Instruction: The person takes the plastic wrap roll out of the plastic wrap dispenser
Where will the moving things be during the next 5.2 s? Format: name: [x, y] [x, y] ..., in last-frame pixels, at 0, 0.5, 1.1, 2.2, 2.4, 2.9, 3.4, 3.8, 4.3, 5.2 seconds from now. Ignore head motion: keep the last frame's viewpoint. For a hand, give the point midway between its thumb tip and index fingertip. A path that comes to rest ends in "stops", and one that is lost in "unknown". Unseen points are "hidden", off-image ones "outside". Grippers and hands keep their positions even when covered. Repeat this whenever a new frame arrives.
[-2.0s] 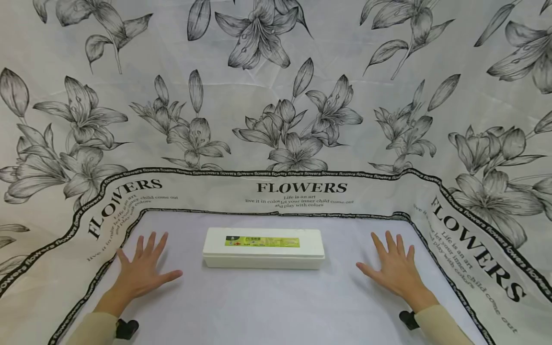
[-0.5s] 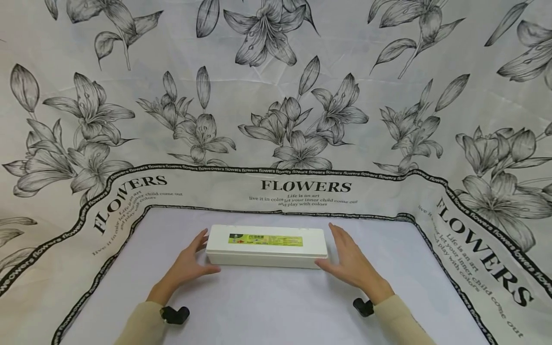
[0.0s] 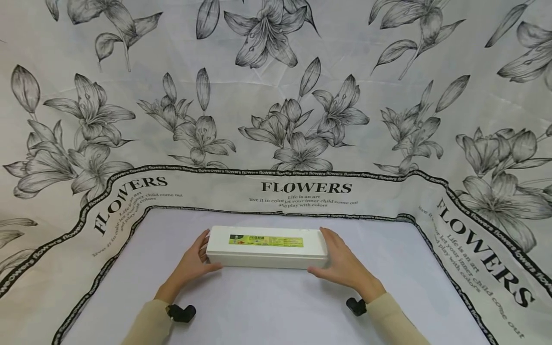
right hand: [322, 247] [317, 244] [314, 243] [313, 243] stops

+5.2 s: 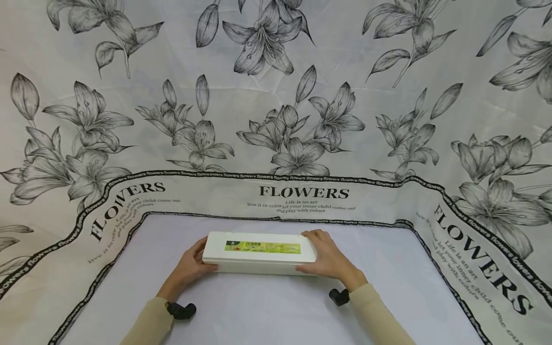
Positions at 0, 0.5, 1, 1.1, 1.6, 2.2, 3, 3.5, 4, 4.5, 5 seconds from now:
white dispenser lid with green label: [263, 246] [263, 246] [265, 234] [269, 230] [284, 224] [297, 223] [314, 229] [328, 232] [341, 236] [360, 241] [373, 245]
right hand: [306, 249] [307, 248] [308, 242] [312, 241] [327, 237] [339, 239] [356, 245] [369, 249] [382, 256] [401, 265] [414, 270]

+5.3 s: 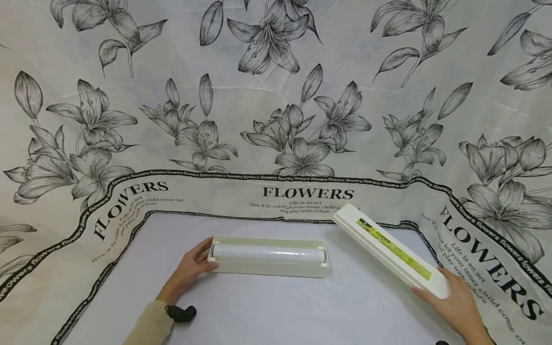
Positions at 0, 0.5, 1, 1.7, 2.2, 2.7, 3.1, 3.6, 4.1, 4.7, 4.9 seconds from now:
white dispenser lid with green label: [392, 248] [410, 255] [418, 261] [412, 263] [410, 266] stops
right hand: [434, 275] [452, 285] [457, 293] [453, 293] [452, 296] [449, 301] [446, 292] [421, 270] [383, 257] [341, 245] [332, 244]

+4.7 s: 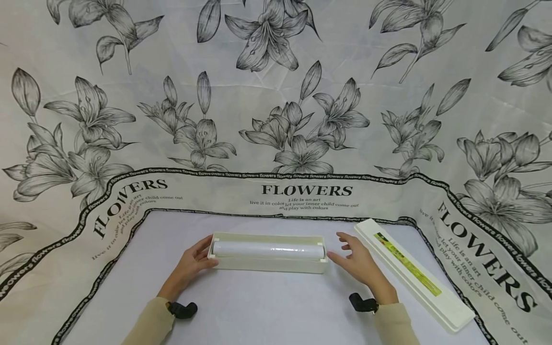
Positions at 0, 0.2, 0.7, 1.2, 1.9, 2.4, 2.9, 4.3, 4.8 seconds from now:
right hand: [340, 241] [331, 240] [320, 244] [317, 246] [314, 250] [313, 250] [309, 252] [308, 246] [316, 247]

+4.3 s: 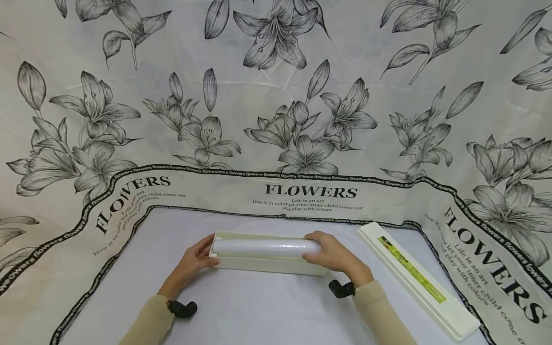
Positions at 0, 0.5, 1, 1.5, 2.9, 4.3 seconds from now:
plastic wrap roll: [271, 247] [278, 247] [294, 243] [312, 240] [363, 259] [377, 265]
right hand: [311, 248] [319, 249] [336, 252] [352, 256] [400, 280] [414, 290]

